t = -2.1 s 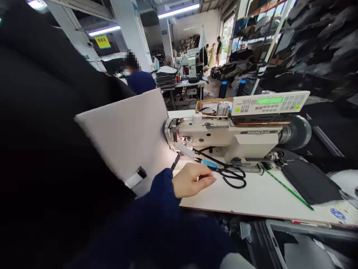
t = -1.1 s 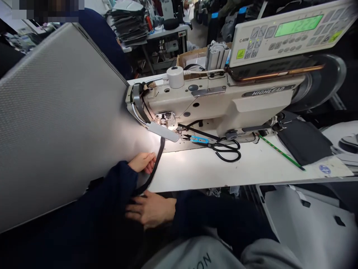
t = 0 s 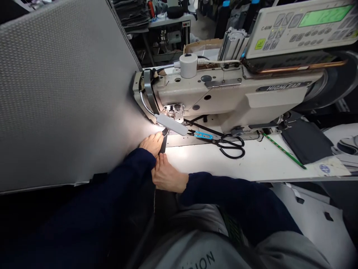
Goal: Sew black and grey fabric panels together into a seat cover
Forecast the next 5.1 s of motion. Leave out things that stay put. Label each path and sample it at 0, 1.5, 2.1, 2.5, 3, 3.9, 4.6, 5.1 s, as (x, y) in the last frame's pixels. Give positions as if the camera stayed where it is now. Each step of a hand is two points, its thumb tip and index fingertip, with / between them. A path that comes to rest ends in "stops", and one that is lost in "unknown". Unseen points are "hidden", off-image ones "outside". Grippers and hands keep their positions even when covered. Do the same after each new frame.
grey fabric seat cover panel: (67, 105) (68, 115) (59, 117) (60, 112) (59, 112) (60, 106) (59, 105) (66, 95)
black fabric seat cover panel: (137, 220) (150, 218) (149, 222) (145, 231) (138, 239) (140, 225) (137, 222) (138, 216)
left hand: (158, 144)/(162, 138) (166, 140)/(167, 139) (167, 139)/(168, 138) (161, 154)/(165, 147) (164, 157)/(167, 156) (165, 148)/(167, 145) (160, 150)/(169, 147) (161, 144)/(169, 139)
right hand: (155, 172)/(155, 161) (168, 171)/(166, 166) (172, 165)/(174, 172) (160, 215)/(148, 206) (150, 201)/(150, 202) (158, 180)/(155, 181) (158, 174)/(156, 172) (162, 166)/(159, 165)

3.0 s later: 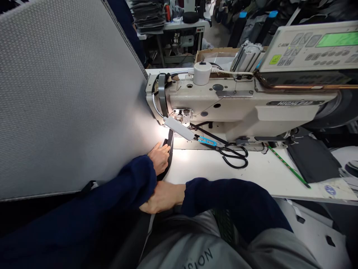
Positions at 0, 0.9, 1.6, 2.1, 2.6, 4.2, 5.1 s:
grey fabric seat cover panel: (73, 105) (75, 99) (73, 99) (81, 90) (75, 99) (114, 87) (124, 79)
black fabric seat cover panel: (131, 239) (135, 225) (133, 222) (135, 215) (142, 215) (151, 198) (150, 195)
left hand: (166, 159)/(169, 158) (168, 150)/(170, 148) (163, 152)/(171, 150) (165, 145)/(172, 142) (162, 154)/(169, 148) (170, 136)/(171, 137) (161, 135)/(166, 133)
right hand: (147, 202)/(147, 203) (157, 182)/(154, 181) (158, 175)/(156, 173) (163, 168)/(160, 166) (164, 175)/(163, 175) (174, 157)/(171, 156) (171, 154)/(168, 152)

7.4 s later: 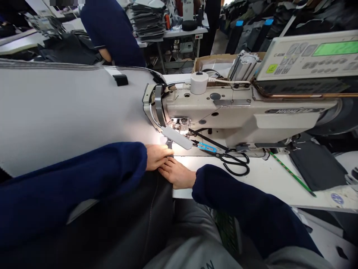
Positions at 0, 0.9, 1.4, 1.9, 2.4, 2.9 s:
grey fabric seat cover panel: (76, 112) (85, 112) (83, 107) (81, 103) (85, 86) (79, 101)
black fabric seat cover panel: (134, 220) (146, 217) (152, 215) (135, 216) (128, 207) (134, 211)
left hand: (160, 163)/(163, 162) (167, 143)/(169, 138) unknown
right hand: (167, 182)/(158, 170) (168, 161)/(167, 159) (169, 157)/(168, 157) (174, 185)/(161, 177) (164, 181)/(156, 173) (165, 179)/(158, 171)

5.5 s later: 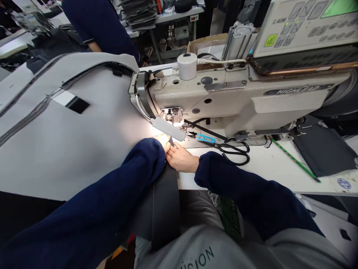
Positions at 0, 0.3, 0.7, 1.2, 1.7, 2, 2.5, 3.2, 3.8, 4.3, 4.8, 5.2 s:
grey fabric seat cover panel: (76, 131) (75, 127) (85, 108) (89, 141) (85, 132) (80, 137) (87, 138) (87, 122) (88, 112) (94, 117) (92, 110) (92, 107)
black fabric seat cover panel: (157, 205) (158, 207) (143, 197) (156, 204) (157, 217) (158, 211) (159, 210) (163, 189) (89, 199) (64, 203) (62, 195) (67, 190)
left hand: (168, 142)/(167, 144) (170, 146)/(170, 142) (124, 162)/(133, 157) (138, 187)/(149, 175) (152, 178)/(164, 165) (157, 175)/(161, 158) (161, 173)/(165, 160) (161, 154)/(165, 148) (164, 143)/(165, 139) (158, 164)/(164, 156) (161, 151)/(169, 146) (154, 162)/(162, 155)
right hand: (169, 160)/(167, 154) (173, 175)/(166, 160) (159, 176)/(152, 168) (160, 179)/(158, 171) (158, 193)/(154, 184) (159, 199)/(156, 190) (165, 197)/(166, 199) (163, 174)/(161, 173) (161, 161)/(160, 158) (161, 183)/(158, 175) (160, 171)/(156, 163) (153, 189)/(153, 172)

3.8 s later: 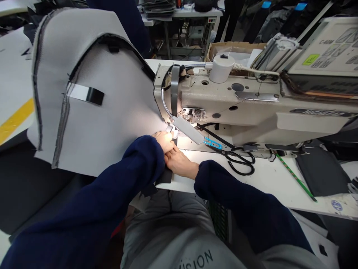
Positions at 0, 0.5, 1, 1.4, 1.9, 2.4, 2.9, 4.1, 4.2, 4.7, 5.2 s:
grey fabric seat cover panel: (98, 97) (104, 104) (102, 96) (105, 92) (105, 95) (108, 90) (107, 83) (109, 69) (110, 69) (109, 69) (116, 86)
black fabric seat cover panel: (84, 191) (57, 192) (56, 183) (61, 177) (58, 177) (55, 174) (61, 165) (68, 143) (67, 141) (65, 141) (83, 140)
left hand: (170, 142)/(171, 138) (163, 163)/(169, 155) (168, 150)/(174, 146) (159, 160)/(168, 155) (160, 167)/(172, 162) (164, 159)/(173, 155) (163, 153)/(171, 153) (169, 134)/(172, 133) (169, 132)/(171, 131) (170, 132)/(174, 130) (141, 125)/(146, 111)
right hand: (165, 160)/(164, 156) (164, 183)/(161, 174) (163, 170)/(160, 161) (154, 188)/(156, 171) (150, 191)/(153, 178) (154, 179)/(154, 170) (156, 171)/(156, 163) (156, 147)/(157, 146) (157, 147)/(158, 146) (156, 147)/(157, 144) (157, 144)/(156, 134)

